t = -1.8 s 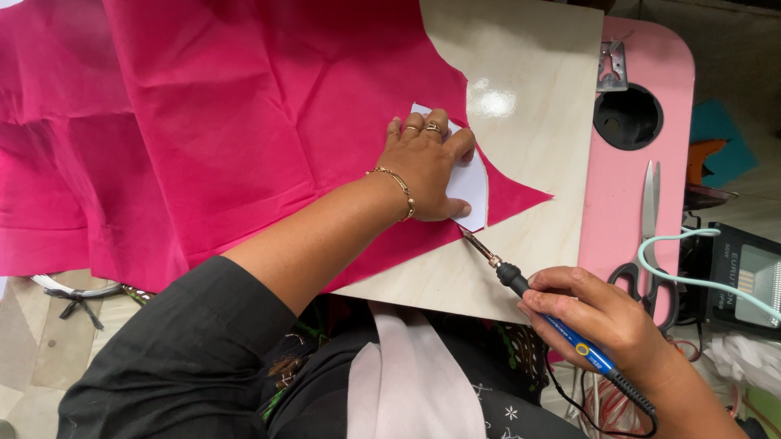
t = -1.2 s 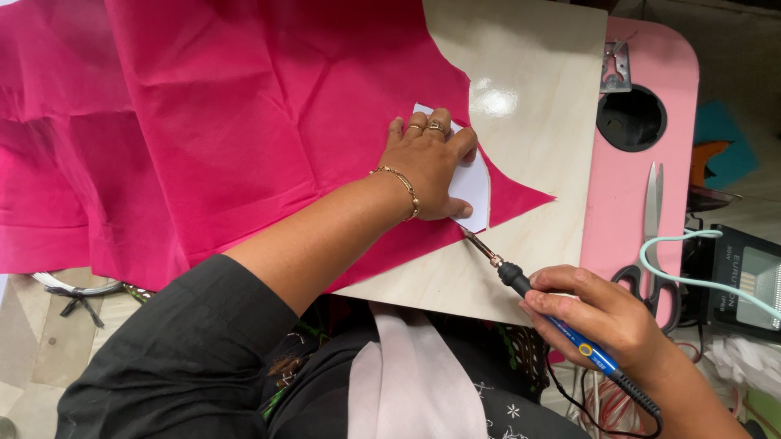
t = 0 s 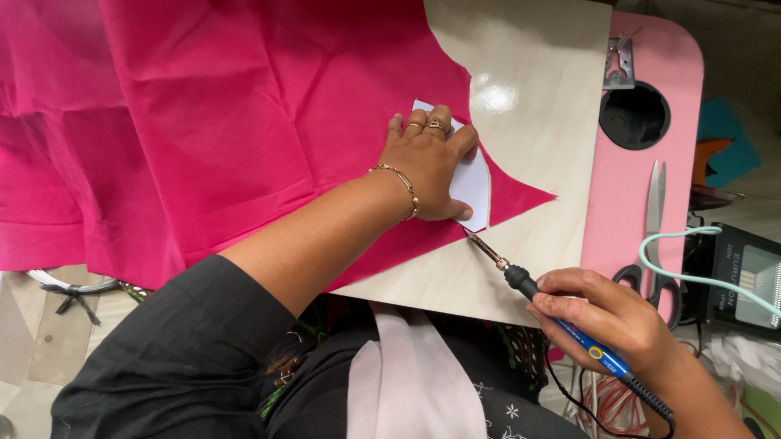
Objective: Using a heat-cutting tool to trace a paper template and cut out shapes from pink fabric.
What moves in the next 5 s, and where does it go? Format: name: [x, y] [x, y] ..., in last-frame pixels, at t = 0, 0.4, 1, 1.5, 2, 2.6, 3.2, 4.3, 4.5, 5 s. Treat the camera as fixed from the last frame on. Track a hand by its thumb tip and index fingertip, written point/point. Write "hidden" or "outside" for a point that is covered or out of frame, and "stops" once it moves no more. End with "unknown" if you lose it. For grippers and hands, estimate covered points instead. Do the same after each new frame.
blue-handled soldering iron: [553, 312] [557, 314] [560, 317] [563, 319] [569, 321] [590, 210] [518, 164] [554, 179] [578, 198] [587, 143]
white petal-shaped paper template: [465, 169] [465, 170] [464, 171] [463, 170] [464, 171] [457, 168] [449, 166] [449, 167] [443, 197] [432, 216]
large pink fabric sheet: [228, 132] [228, 132] [228, 132] [228, 132] [228, 132] [228, 132] [228, 132] [209, 142] [205, 146] [200, 167]
left hand: [467, 220]/[464, 158] [466, 222]/[464, 158] [467, 223]/[464, 158] [467, 223]/[464, 158] [467, 224]/[464, 158] [467, 222]/[461, 124] [458, 238]/[423, 142] [463, 229]/[472, 180] [452, 260]/[466, 210] [464, 303]/[457, 239]
right hand: [534, 308]/[545, 299] [538, 310]/[548, 303] [541, 314]/[551, 305] [545, 317]/[554, 308] [550, 318]/[562, 313] [524, 220]/[570, 201] [460, 197]/[502, 159] [511, 190]/[539, 171] [550, 194]/[563, 192] [574, 147]/[576, 140]

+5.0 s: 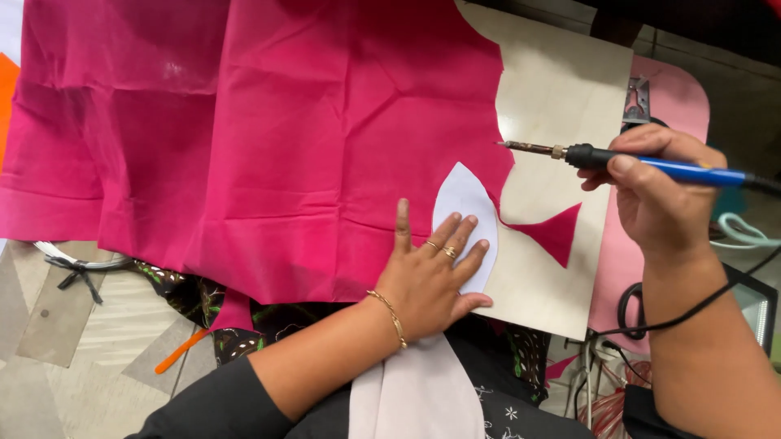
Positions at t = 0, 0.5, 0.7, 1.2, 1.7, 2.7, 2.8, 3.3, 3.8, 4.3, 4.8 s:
blue-handled soldering iron: [622, 162] [543, 114] [536, 92] [504, 105] [498, 110] [500, 108] [500, 108] [505, 103] [510, 101] [515, 98] [518, 97]
white petal-shaped paper template: [465, 219] [460, 211] [459, 203] stops
left hand: [490, 304]/[486, 244] [510, 288]/[481, 225] [515, 284]/[480, 222] [522, 290]/[479, 221] [520, 291]/[479, 223] [523, 284]/[478, 224] [522, 283]/[478, 224] [523, 282]/[478, 225] [520, 278]/[477, 225] [520, 278]/[479, 207] [521, 276]/[475, 194]
right hand: [610, 165]/[612, 159] [531, 120]/[530, 121] [528, 94]/[529, 97] [494, 118]/[496, 118] [487, 123]/[488, 123] [489, 120]/[490, 117] [490, 119]/[490, 117] [496, 114]/[496, 112] [501, 110]/[502, 108] [505, 107]/[506, 107] [508, 104]/[512, 103]

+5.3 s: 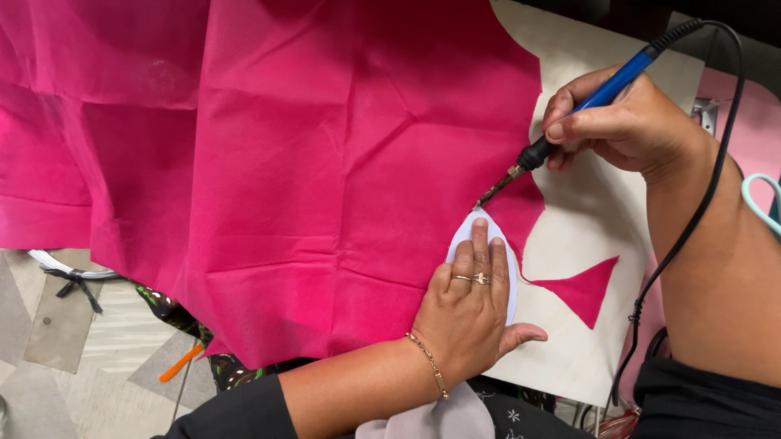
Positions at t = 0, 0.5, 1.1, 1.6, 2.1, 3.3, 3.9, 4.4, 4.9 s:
blue-handled soldering iron: [565, 126] [570, 123] [572, 121] [576, 119] [578, 118] [583, 299] [548, 310] [613, 309] [741, 208]
white petal-shaped paper template: [482, 254] [483, 254] [483, 253] [483, 253] [483, 253] [482, 304] [487, 298] [493, 305] [493, 305]
left hand: [549, 336]/[497, 241] [548, 334]/[498, 240] [548, 331]/[499, 239] [547, 330]/[498, 238] [546, 330]/[497, 237] [432, 258]/[421, 199] [424, 234]/[410, 174] [483, 274]/[447, 224] [474, 265]/[453, 218]
right hand: [551, 134]/[556, 134] [555, 130]/[563, 131] [557, 129]/[566, 130] [561, 127]/[570, 126] [563, 125]/[572, 126] [531, 292]/[556, 282] [484, 314]/[529, 299] [587, 304]/[591, 291] [740, 214]/[719, 219]

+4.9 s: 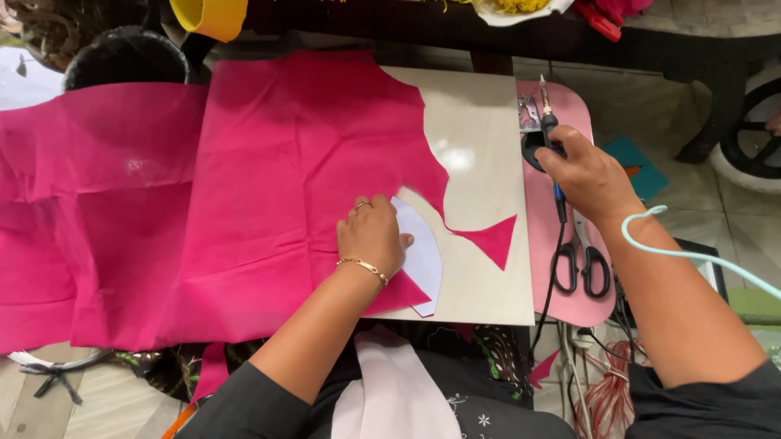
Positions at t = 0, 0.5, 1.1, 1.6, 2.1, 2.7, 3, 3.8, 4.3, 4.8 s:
blue-handled soldering iron: [553, 146] [537, 146] [533, 136] stops
white petal-shaped paper template: [419, 256] [419, 256] [436, 278] [422, 256] [406, 233] [387, 218] [387, 218] [392, 206] [475, 164] [422, 177]
pink fabric petal: hidden hidden hidden [449, 213] [420, 178] outside outside hidden hidden hidden
left hand: [407, 244]/[380, 211] [374, 220]/[361, 190] [367, 219]/[351, 182] [391, 234]/[386, 184] [367, 193]/[346, 211] [344, 206]/[350, 199] [345, 204]/[351, 199] [335, 181]/[346, 168] [392, 313]/[385, 263] [411, 225]/[402, 182]
right hand: [557, 152]/[551, 161] [561, 158]/[528, 147] [435, 321]/[430, 303] [476, 201]/[505, 182] [456, 175]/[475, 170] outside outside [411, 193]/[413, 151] [491, 193]/[497, 171] [439, 208]/[445, 187]

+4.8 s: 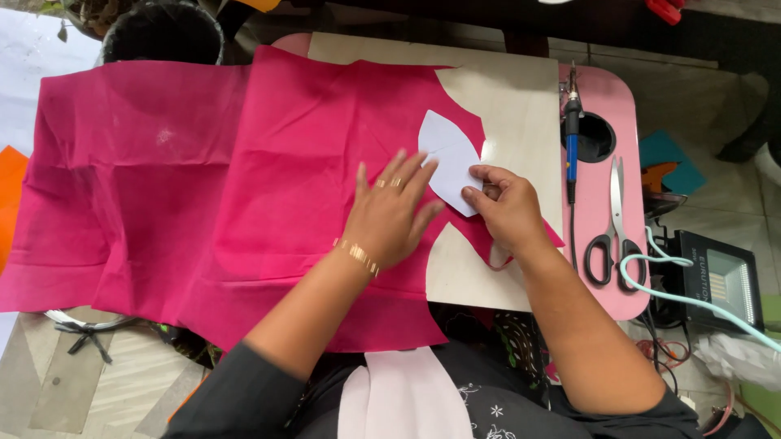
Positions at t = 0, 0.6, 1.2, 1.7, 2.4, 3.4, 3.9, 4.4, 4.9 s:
white petal-shaped paper template: [451, 162] [453, 168] [456, 173] [457, 174] [454, 173] [456, 173] stops
left hand: [441, 209]/[434, 165] [453, 185]/[446, 146] [463, 200]/[456, 151] [460, 201]/[453, 151] [458, 199]/[450, 151] [459, 198]/[450, 154] [462, 199]/[448, 152] [462, 205]/[446, 156] [460, 209]/[445, 156]
right hand: [467, 195]/[474, 174] [492, 219]/[498, 204] [494, 216]/[499, 204] [495, 217]/[499, 201] [494, 218]/[497, 202] [495, 220]/[496, 198] [590, 175]/[587, 172] [564, 156]/[579, 147] [579, 148]/[579, 140]

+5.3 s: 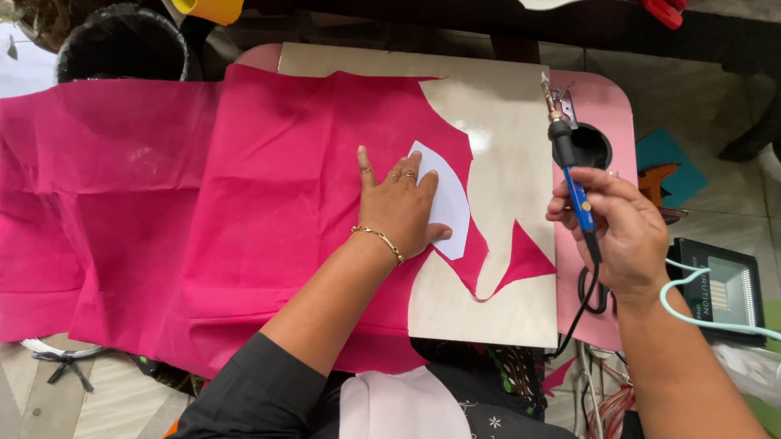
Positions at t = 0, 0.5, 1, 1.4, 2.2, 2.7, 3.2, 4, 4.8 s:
blue-handled soldering iron: [571, 171] [546, 183] [525, 169] [509, 163] stops
left hand: [450, 234]/[429, 179] [449, 233]/[422, 156] stops
right hand: [589, 206]/[572, 179] [561, 210]/[556, 180] [515, 186]/[529, 175] [498, 176]/[505, 156] [492, 174]/[499, 158] [493, 172]/[499, 157] [492, 173]/[497, 157] [498, 176]/[503, 165] [500, 179]/[503, 165]

